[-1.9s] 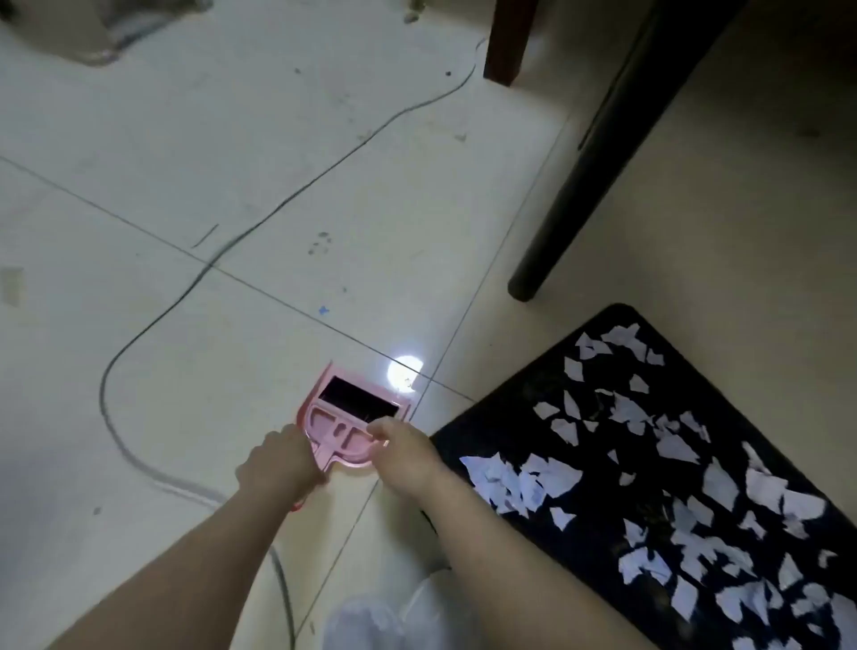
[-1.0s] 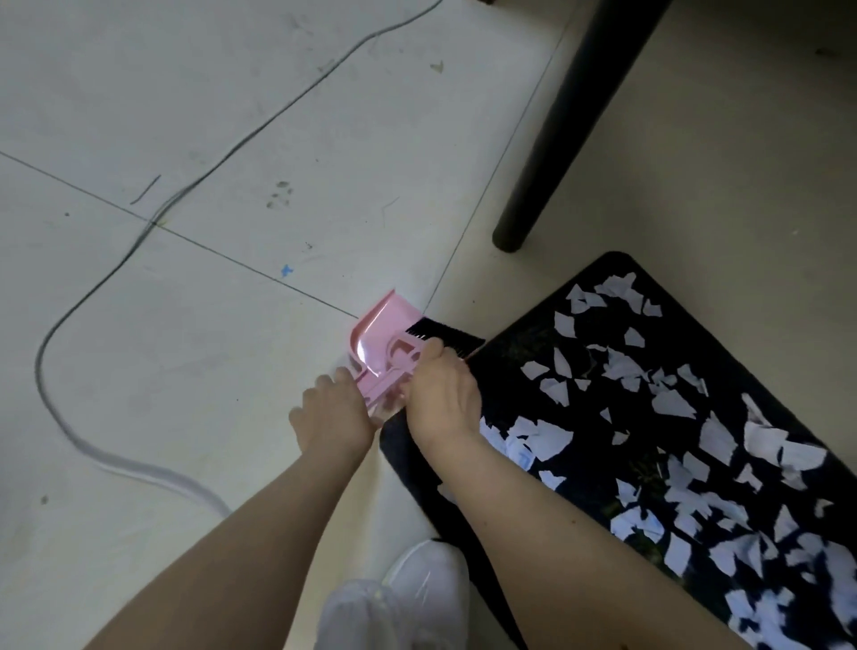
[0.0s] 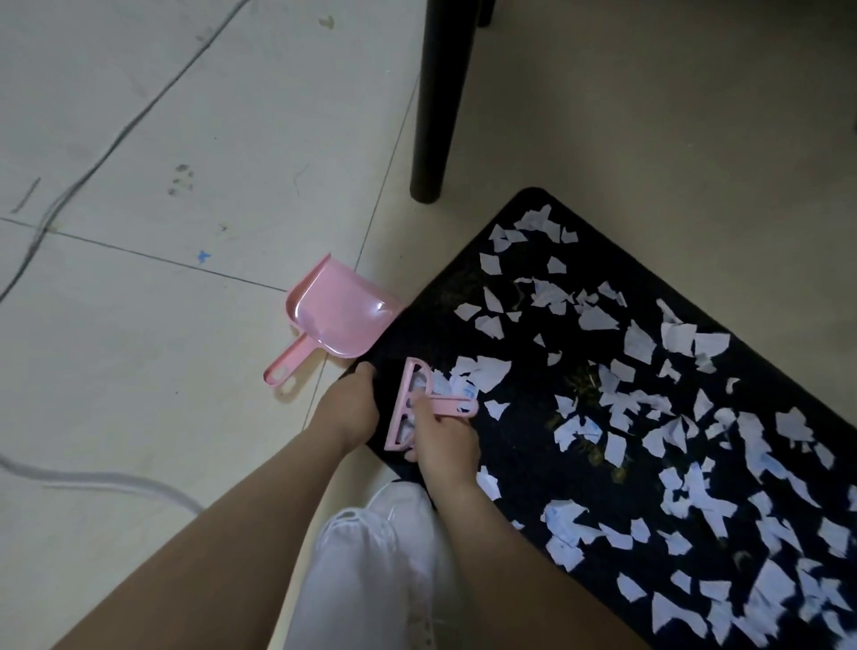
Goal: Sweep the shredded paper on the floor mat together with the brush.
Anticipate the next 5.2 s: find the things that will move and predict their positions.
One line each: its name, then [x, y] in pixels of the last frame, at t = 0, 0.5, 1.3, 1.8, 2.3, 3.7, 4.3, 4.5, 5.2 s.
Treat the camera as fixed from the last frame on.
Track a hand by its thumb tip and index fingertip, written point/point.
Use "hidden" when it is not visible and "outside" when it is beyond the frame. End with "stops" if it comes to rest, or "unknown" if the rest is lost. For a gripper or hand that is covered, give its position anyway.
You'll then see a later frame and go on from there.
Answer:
small pink hand brush: [416, 403] [532, 402] [539, 437] [560, 459] [577, 469] [601, 418] [591, 377] [588, 364] [597, 383]
pile of shredded white paper: [603, 409] [570, 383] [572, 395] [565, 393] [568, 399] [628, 395] [626, 395] [625, 395] [637, 388]
left hand: [359, 398]/[369, 379] [378, 401]/[380, 390] [416, 406]/[418, 395] [421, 412]/[421, 400] [438, 430]/[452, 413] [461, 392]/[464, 381] [435, 320]/[430, 309] [434, 323]/[429, 319] [440, 326]/[437, 317]
right hand: [417, 392]/[407, 425] [551, 388]/[535, 424] [556, 429]/[538, 450] [568, 459]/[558, 494] [592, 462]/[580, 496] [619, 412]/[601, 434] unknown

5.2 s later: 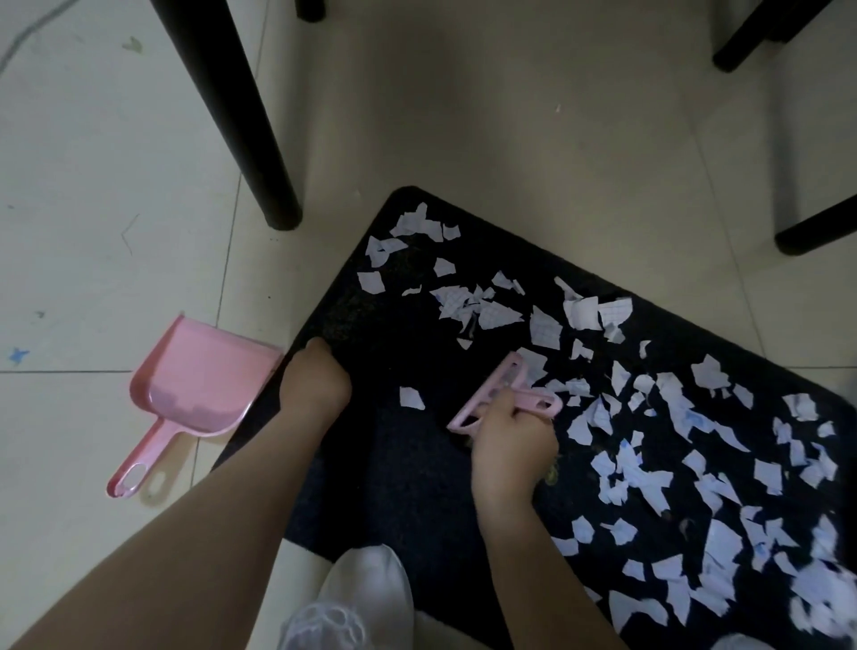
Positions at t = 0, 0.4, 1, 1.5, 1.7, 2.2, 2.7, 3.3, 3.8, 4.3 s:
small pink hand brush: [495, 395] [447, 381] [477, 408] [419, 277] [409, 220] [408, 211] [381, 224] [416, 233] [455, 302] [475, 348]
pile of shredded white paper: [538, 389] [523, 409] [529, 399] [510, 417] [510, 417] [513, 406] [511, 401] [513, 404] [514, 410] [514, 415]
left hand: [321, 369]/[321, 358] [349, 371]/[354, 344] [353, 375]/[355, 349] [342, 338]/[344, 317] [346, 312]/[346, 299] [347, 303]/[346, 295] [348, 303]/[346, 302] [355, 314]/[350, 310] [339, 329]/[333, 322] [362, 351]/[356, 335]
right hand: [512, 389]/[483, 416] [460, 373]/[441, 389] [493, 401]/[472, 423] [428, 280]/[413, 280] [418, 221]/[412, 225] [422, 205]/[416, 215] [389, 214]/[380, 222] [422, 226]/[411, 229] [459, 298]/[454, 303] [486, 337]/[478, 351]

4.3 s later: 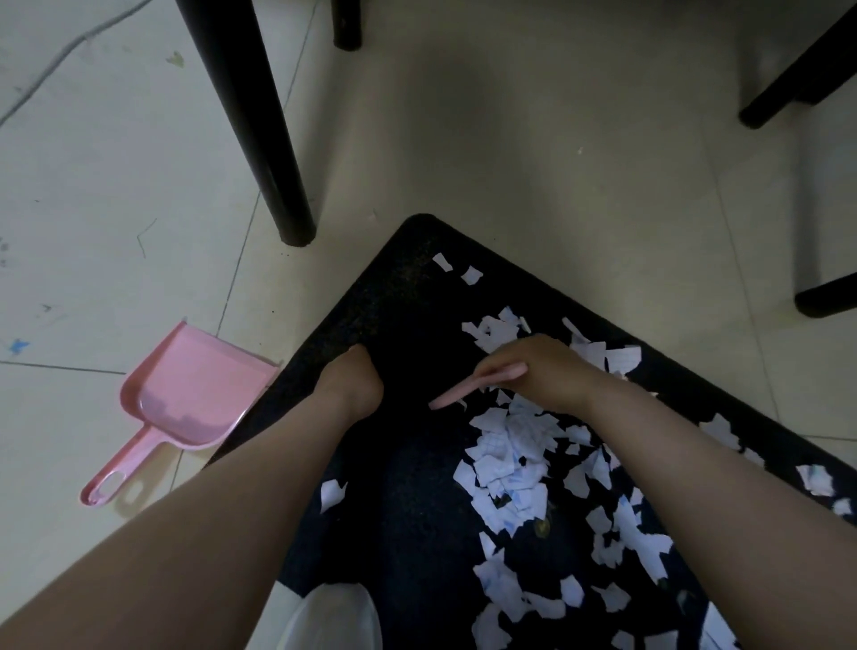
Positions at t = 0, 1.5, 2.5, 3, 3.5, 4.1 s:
small pink hand brush: [474, 385] [483, 318] [489, 297] [495, 362] [410, 409] [433, 455]
pile of shredded white paper: [509, 458] [509, 436] [512, 441] [509, 447] [530, 445] [514, 428]
left hand: [359, 376]/[355, 359] [418, 349]/[420, 332] [398, 371]/[397, 349] [395, 376]/[392, 359] [310, 423]/[313, 400] [298, 445]/[298, 424]
right hand: [487, 374]/[477, 388] [497, 313]/[486, 321] [503, 298]/[489, 292] [507, 355]/[491, 356] [440, 403]/[427, 429] [455, 454]/[437, 504]

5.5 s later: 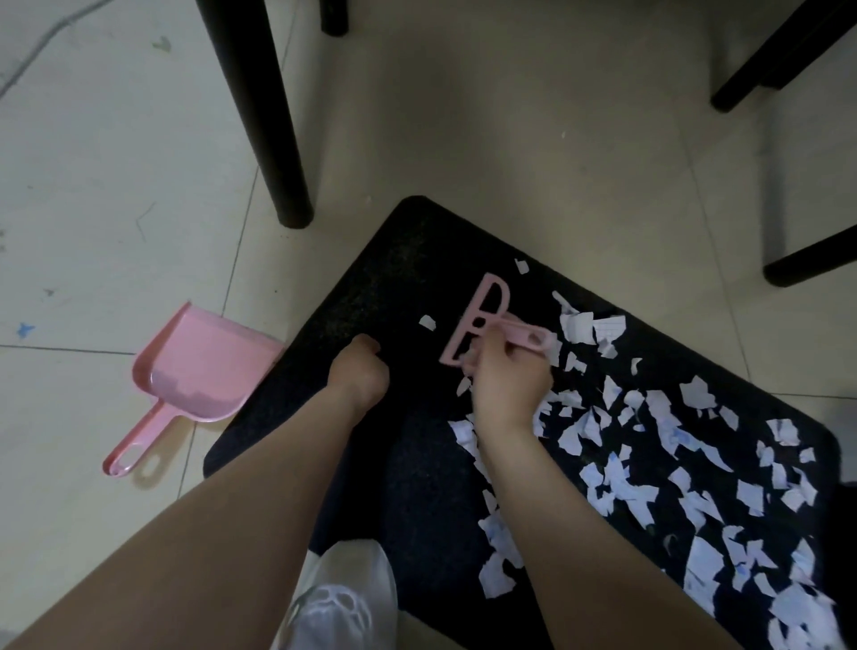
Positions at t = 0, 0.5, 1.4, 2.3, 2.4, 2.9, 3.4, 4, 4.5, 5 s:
small pink hand brush: [481, 323] [492, 335] [536, 274] [560, 322] [589, 300] [618, 300] [599, 338] [566, 359] [525, 401] [533, 440]
pile of shredded white paper: [536, 409] [524, 412] [503, 405] [515, 415] [512, 416] [499, 420] [518, 411] [512, 420] [526, 419] [538, 403]
left hand: [379, 364]/[373, 346] [388, 351]/[382, 333] [437, 322]/[440, 301] [447, 342]/[451, 316] [459, 341]/[462, 313] [498, 341]/[500, 312] [492, 340]/[496, 317] [454, 357]/[461, 326] [433, 398]/[435, 364] [438, 438]/[447, 411]
right hand: [498, 329]/[485, 320] [524, 324]/[504, 339] [553, 270]/[537, 272] [577, 323]/[559, 316] [607, 302]/[593, 291] [639, 304]/[625, 302] [618, 341]/[601, 334] [584, 373]/[566, 358] [542, 403]/[536, 426] [555, 436]/[559, 468]

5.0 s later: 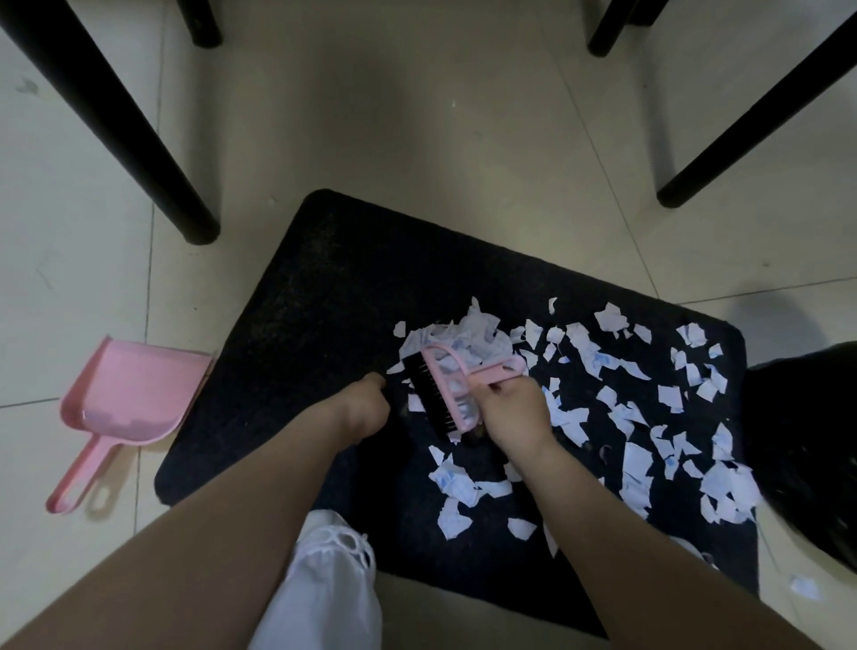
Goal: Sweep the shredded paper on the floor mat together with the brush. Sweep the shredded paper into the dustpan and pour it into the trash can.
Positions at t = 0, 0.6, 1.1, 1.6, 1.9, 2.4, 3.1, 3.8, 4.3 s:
pink dustpan: [130, 394] [130, 394] [130, 394] [130, 394] [130, 394] [130, 394] [136, 390] [343, 360] [362, 365]
small pink hand brush: [450, 387] [457, 510] [488, 385] [464, 390] [482, 350] [297, 334] [182, 349] [474, 306] [480, 327]
pile of shredded white paper: [458, 355] [453, 366] [459, 360] [462, 355] [458, 378] [434, 364] [434, 364] [434, 364] [441, 365]
left hand: [372, 407]/[381, 383] [378, 421]/[393, 404] [385, 414]/[392, 398] [376, 399]/[375, 391] [377, 393]/[388, 379] [181, 400]/[182, 384] [101, 450]/[104, 438] [279, 373]/[293, 355] [304, 375]/[317, 358]
right hand: [471, 379]/[474, 406] [476, 500]/[470, 503] [509, 374]/[507, 387] [475, 379]/[481, 405] [505, 352]/[499, 385] [321, 300]/[314, 356] [178, 326]/[189, 355] [490, 292]/[474, 326] [477, 314]/[478, 338]

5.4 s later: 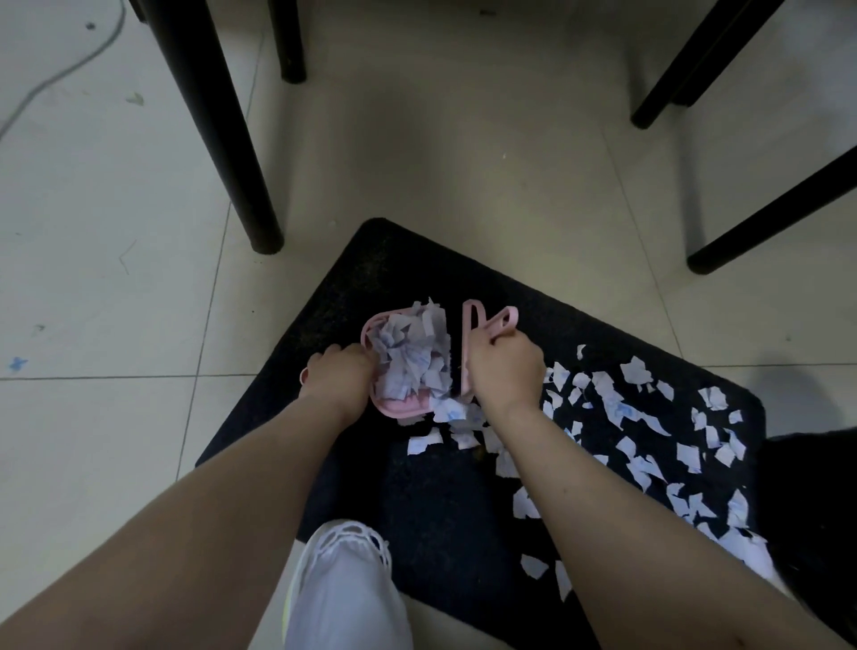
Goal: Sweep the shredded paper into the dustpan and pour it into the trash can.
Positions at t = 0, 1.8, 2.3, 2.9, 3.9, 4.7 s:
pink dustpan: [402, 367] outside outside outside outside outside
small pink hand brush: [474, 342] outside outside outside outside outside
pile of shredded white paper: [414, 354] outside outside outside outside outside
left hand: [355, 379]/[370, 353] outside outside outside outside outside
right hand: [483, 322]/[474, 361] outside outside outside outside outside

